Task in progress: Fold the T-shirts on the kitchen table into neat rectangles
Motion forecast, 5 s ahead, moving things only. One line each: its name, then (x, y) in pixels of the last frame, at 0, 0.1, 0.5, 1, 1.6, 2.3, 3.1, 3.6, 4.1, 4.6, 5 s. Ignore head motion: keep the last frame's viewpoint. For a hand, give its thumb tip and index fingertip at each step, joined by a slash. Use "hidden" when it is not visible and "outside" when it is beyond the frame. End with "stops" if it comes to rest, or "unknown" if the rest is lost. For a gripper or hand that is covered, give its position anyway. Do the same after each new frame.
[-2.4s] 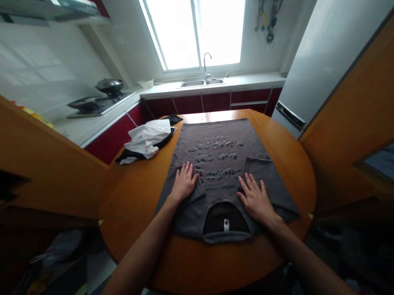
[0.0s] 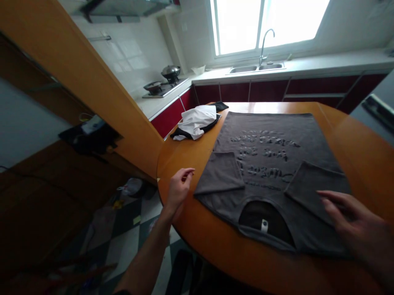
left hand: (195, 174)/(198, 172) (190, 183)/(192, 181) (196, 196)/(197, 192) (195, 197)/(197, 192) (189, 181)/(195, 178) (215, 176)/(216, 166) (223, 166)/(224, 156) (214, 158)/(214, 152) (212, 178)/(216, 167) (208, 175)/(213, 165) (216, 186)/(219, 173)

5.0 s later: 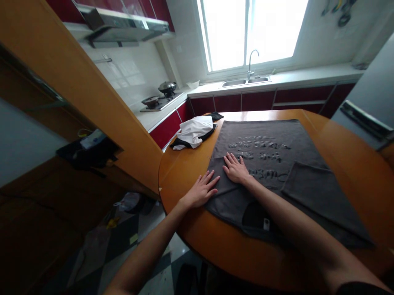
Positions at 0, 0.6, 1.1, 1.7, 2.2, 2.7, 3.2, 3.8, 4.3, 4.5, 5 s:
left hand: (218, 191)/(220, 178) (233, 191)/(238, 179) (230, 189)/(237, 177) (231, 179)/(234, 170) (242, 177)/(240, 165) (216, 211)/(223, 203) (206, 210)/(212, 209) (206, 208)/(213, 208) (208, 205)/(212, 207) (207, 204)/(212, 205) (210, 179)/(212, 181)
right hand: (224, 166)/(224, 157) (316, 184)/(308, 170) (304, 196)/(295, 181) (287, 181)/(286, 169) (286, 177)/(289, 167) (330, 233)/(321, 220) (336, 248)/(328, 239) (336, 243)/(330, 237) (338, 241)/(331, 237) (338, 238)/(332, 236) (331, 198)/(328, 202)

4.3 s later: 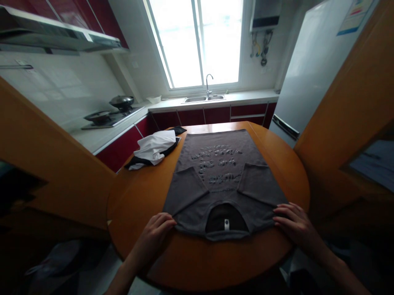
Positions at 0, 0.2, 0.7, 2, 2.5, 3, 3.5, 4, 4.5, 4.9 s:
dark gray T-shirt: (221, 178) (221, 177) (221, 170) (220, 162) (218, 158) (218, 154) (218, 154) (218, 154) (217, 177) (217, 181)
left hand: (170, 226)/(176, 225) (170, 224)/(175, 223) (172, 196)/(175, 197) (164, 175)/(163, 174) (178, 160)/(177, 161) (181, 153)/(180, 154) (174, 158)/(170, 160) (175, 176)/(173, 176) (159, 216)/(157, 214) (152, 209)/(149, 208)
right hand: (278, 222)/(273, 220) (277, 219)/(274, 219) (269, 188)/(268, 192) (276, 161)/(275, 161) (255, 152)/(257, 153) (253, 148)/(254, 149) (262, 152)/(264, 153) (266, 168)/(267, 170) (284, 193)/(284, 194) (281, 187)/(283, 181)

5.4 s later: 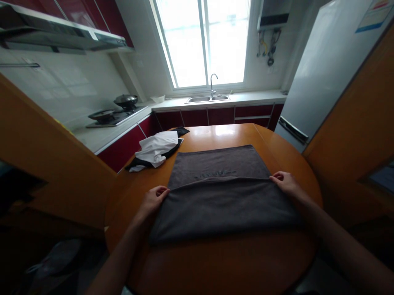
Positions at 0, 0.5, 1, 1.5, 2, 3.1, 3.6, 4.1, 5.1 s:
left hand: (172, 190)/(169, 192) (168, 187)/(167, 189) (206, 199)/(207, 186) (222, 193)/(221, 180) (222, 194)/(220, 180) (184, 202)/(183, 188) (181, 215)/(183, 199) (148, 226)/(152, 213) (150, 241)/(162, 235)
right hand: (270, 178)/(272, 179) (272, 172)/(272, 175) (238, 191)/(235, 178) (225, 192)/(225, 179) (241, 184)/(246, 172) (265, 194)/(265, 181) (271, 204)/(267, 188) (305, 201)/(299, 189) (302, 221)/(288, 217)

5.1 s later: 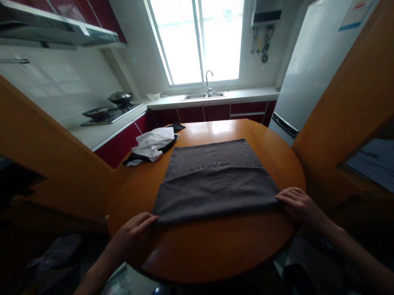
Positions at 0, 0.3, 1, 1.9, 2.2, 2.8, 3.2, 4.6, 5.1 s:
dark gray T-shirt: (215, 177) (216, 186) (217, 182) (215, 180) (216, 179) (212, 162) (215, 158) (217, 181) (216, 180)
left hand: (149, 225)/(160, 219) (135, 238)/(146, 231) unknown
right hand: (285, 202)/(274, 200) (297, 206)/(288, 202) (285, 158)/(281, 155) (252, 151)/(250, 150) (248, 152)/(249, 152) (263, 137)/(263, 137) (281, 136)/(281, 134) (249, 154)/(250, 155) (231, 152)/(232, 146)

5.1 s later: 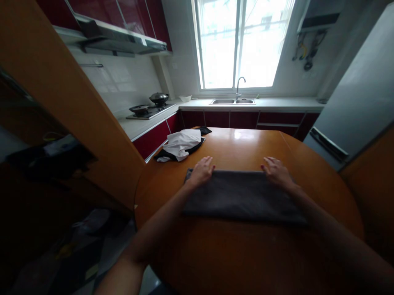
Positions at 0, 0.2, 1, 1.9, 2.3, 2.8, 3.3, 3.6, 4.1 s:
dark gray T-shirt: (240, 194) (240, 194) (228, 193) (230, 194) (235, 194) (243, 195) (247, 195) (246, 195) (240, 194)
left hand: (215, 167)/(213, 160) (234, 182)/(234, 171) (236, 182)/(237, 172) (236, 180)/(237, 171) (236, 182)/(237, 172) (238, 184)/(238, 174) (201, 176)/(198, 168) (216, 177)/(212, 167) (236, 185)/(235, 175)
right hand: (261, 167)/(263, 160) (239, 179)/(238, 166) (267, 175)/(272, 166) (305, 187)/(305, 176) (262, 172)/(262, 162) (241, 184)/(241, 174) (242, 185)/(241, 175) (242, 184)/(241, 175) (243, 181)/(243, 171)

